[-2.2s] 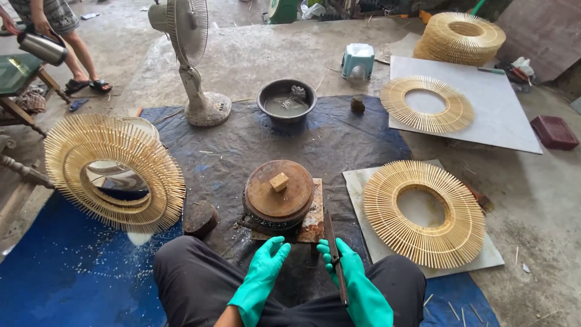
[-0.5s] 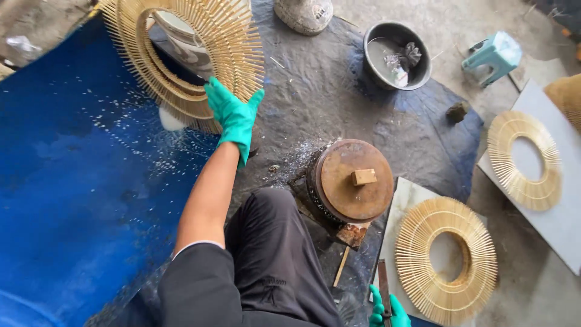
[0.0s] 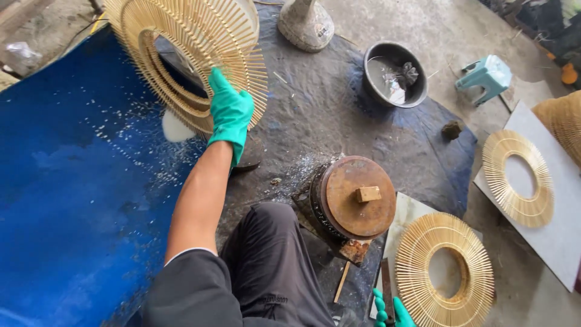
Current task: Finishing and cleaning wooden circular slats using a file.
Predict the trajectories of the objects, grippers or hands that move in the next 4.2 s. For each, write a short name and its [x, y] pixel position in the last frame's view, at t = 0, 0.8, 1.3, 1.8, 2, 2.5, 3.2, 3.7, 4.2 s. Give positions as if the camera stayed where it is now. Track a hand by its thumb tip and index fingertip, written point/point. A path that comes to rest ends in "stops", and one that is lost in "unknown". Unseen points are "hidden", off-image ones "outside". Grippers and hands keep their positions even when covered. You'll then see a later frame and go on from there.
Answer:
bamboo sunburst ring frame: [177, 50] [119, 136] [197, 83] [477, 218] [425, 233] [391, 204] [395, 209] [401, 223] [399, 220]
long metal file: hidden [382, 306] [398, 309] [472, 299] [430, 292] [409, 281] [401, 281] [419, 285] [413, 284]
round wooden turntable with center block: [360, 197] [360, 197] [360, 197] [360, 197] [360, 197] [360, 197] [388, 205] [372, 205] [371, 202]
left hand: [246, 90]/[211, 68] [42, 187]/[32, 176] [54, 182]/[45, 159] [393, 249]/[425, 242] [364, 273]/[387, 267] [365, 253]/[360, 226] [370, 254]/[375, 249] [372, 240]/[367, 237] [376, 250]/[367, 246]

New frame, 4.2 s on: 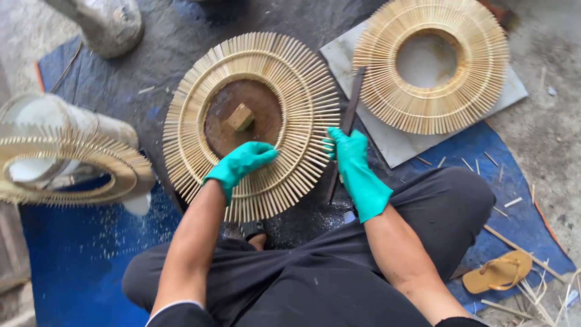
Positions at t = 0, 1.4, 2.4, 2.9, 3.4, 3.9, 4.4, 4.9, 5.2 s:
bamboo sunburst ring frame: [247, 123] [242, 121] [248, 124] [248, 117] [252, 115] [254, 123] [237, 127] [245, 137] [250, 138]
long metal file: [347, 132] [346, 123] [438, 109] [456, 231] hidden hidden hidden hidden hidden
round wooden turntable with center block: [242, 120] [244, 120] [248, 120] [245, 115] [248, 115] [223, 121] stops
left hand: [275, 156]/[276, 155] [191, 170]/[183, 171] [250, 161]/[224, 139] [256, 162]/[244, 148] [259, 173]/[252, 158] [178, 159]/[182, 168] [172, 165]/[161, 165] [220, 106]/[211, 109] [223, 110]/[216, 109]
right hand: [332, 128]/[332, 131] [332, 126]/[337, 129] [417, 115]/[413, 122] [451, 241]/[448, 246] [473, 254]/[465, 259] [341, 68]/[350, 66] [304, 83]/[316, 86] [228, 96]/[236, 88] [227, 108]/[234, 98]

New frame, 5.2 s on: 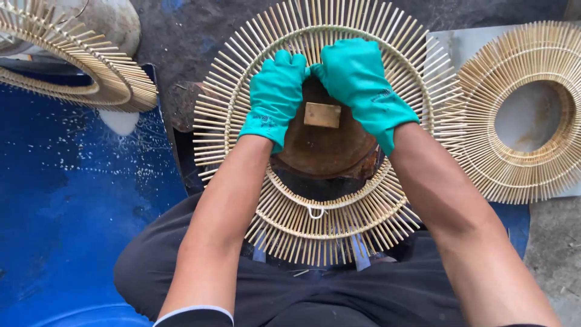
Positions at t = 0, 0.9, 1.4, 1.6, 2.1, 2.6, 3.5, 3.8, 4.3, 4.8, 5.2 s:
bamboo sunburst ring frame: [327, 132] [332, 134] [333, 133] [340, 124] [326, 115] [344, 120] [324, 128] [324, 129] [314, 119] [314, 122] [316, 128]
round wooden turntable with center block: [323, 124] [323, 124] [332, 122] [338, 118] [319, 108] [335, 110] [326, 113] [325, 113] [320, 108] [317, 113] [314, 123]
left hand: [305, 69]/[294, 62] [301, 77]/[297, 61] [275, 85]/[279, 75] [256, 85]/[264, 74] [207, 110]/[200, 105] [294, 84]/[276, 77] [271, 104]/[254, 100] [260, 94]/[251, 96] [254, 96]/[241, 97] [280, 69]/[264, 70] [283, 68]/[269, 68]
right hand: [313, 71]/[332, 63] [332, 67]/[367, 66] [392, 55]/[418, 45] [484, 122]/[490, 121] [452, 112]/[450, 117] [402, 80]/[422, 63] [320, 63]/[354, 55] [321, 61]/[358, 57] [337, 60]/[369, 64] [361, 80]/[389, 88] [292, 71]/[317, 58]

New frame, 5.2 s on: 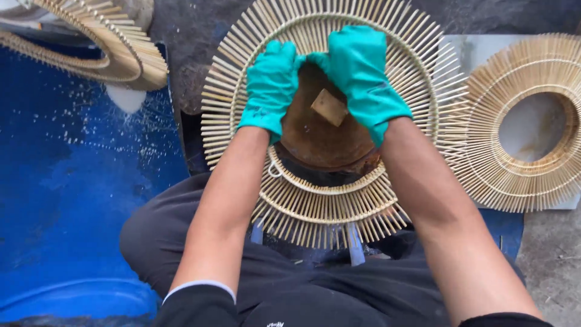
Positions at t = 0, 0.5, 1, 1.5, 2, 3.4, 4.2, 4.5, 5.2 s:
bamboo sunburst ring frame: [329, 121] [327, 118] [337, 122] [359, 104] [349, 104] [337, 94] [336, 65] [346, 78] [342, 89]
long metal file: hidden hidden hidden hidden hidden hidden [371, 237] [379, 239] [410, 248]
round wooden turntable with center block: [327, 116] [329, 116] [339, 116] [354, 102] [346, 105] [342, 102] [347, 93] stops
left hand: [302, 59]/[289, 58] [319, 66]/[317, 46] [325, 69]/[327, 46] [292, 63]/[298, 53] [293, 61]/[306, 39] [331, 153]/[299, 103] [322, 122]/[310, 78] [339, 131]/[318, 84] [333, 145]/[315, 83]
right hand: [310, 62]/[337, 51] [365, 69]/[393, 77] [357, 51]/[388, 55] [464, 146]/[459, 150] [461, 132]/[470, 133] [518, 159]/[548, 143] [361, 238]/[359, 248] [382, 238]/[381, 244] outside

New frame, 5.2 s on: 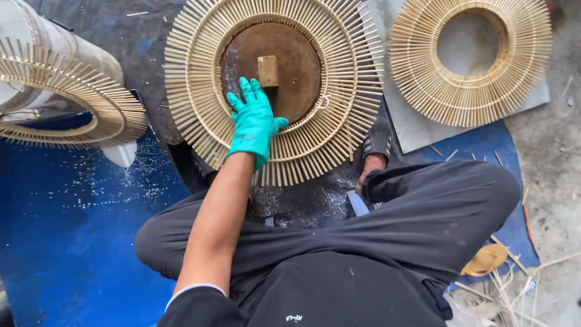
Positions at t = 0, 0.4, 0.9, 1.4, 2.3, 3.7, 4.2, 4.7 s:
bamboo sunburst ring frame: [272, 75] [257, 69] [261, 66] [266, 73] [269, 77] [269, 82] [272, 82] [273, 85]
long metal file: [390, 181] [397, 158] [372, 169] [377, 171] [376, 164] [387, 169] [379, 151] [363, 145]
left hand: [288, 122]/[250, 79] [290, 111]/[239, 78] [290, 111]/[238, 74] [281, 120]/[240, 71] [288, 119]/[244, 75] [277, 124]/[252, 71] stops
right hand: [551, 151]/[545, 135] [402, 151]/[402, 128] [370, 153]/[369, 136] [374, 151]/[370, 134] [374, 150]/[374, 130] [382, 148]/[377, 133] [379, 140]/[381, 122] [361, 127]/[360, 112]

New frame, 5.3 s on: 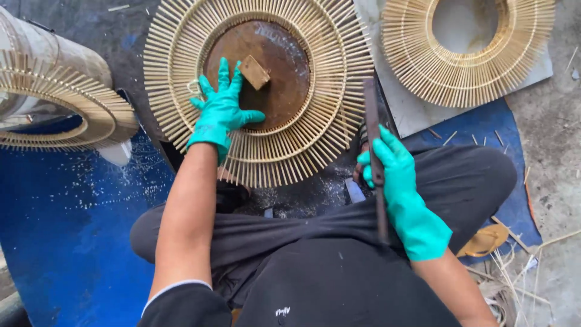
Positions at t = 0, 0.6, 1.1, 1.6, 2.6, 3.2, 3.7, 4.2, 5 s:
bamboo sunburst ring frame: [257, 74] [262, 84] [264, 83] [256, 75] [263, 86] [259, 83] [260, 80] [254, 85] [253, 83]
long metal file: [376, 159] [367, 146] [358, 134] [364, 166] [348, 149] [397, 166] [349, 130] [408, 135] [374, 160]
round wooden turntable with center block: [256, 74] [261, 83] [262, 82] [254, 72] [262, 84] [257, 82] [259, 80] [254, 81] [252, 81]
left hand: [262, 123]/[241, 66] [279, 127]/[245, 78] [273, 129]/[249, 76] [270, 124]/[242, 72] [276, 124]/[241, 76] [257, 124]/[238, 72] [276, 121]/[241, 73] [266, 111]/[233, 70] [302, 111]/[287, 87]
right hand: [375, 144]/[373, 130] [366, 132]/[367, 115] [352, 115]/[349, 102] [363, 151]/[358, 136] [342, 129]/[339, 114] [395, 141]/[400, 120] [348, 108]/[346, 94] [401, 111]/[418, 76] [335, 141]/[329, 133]

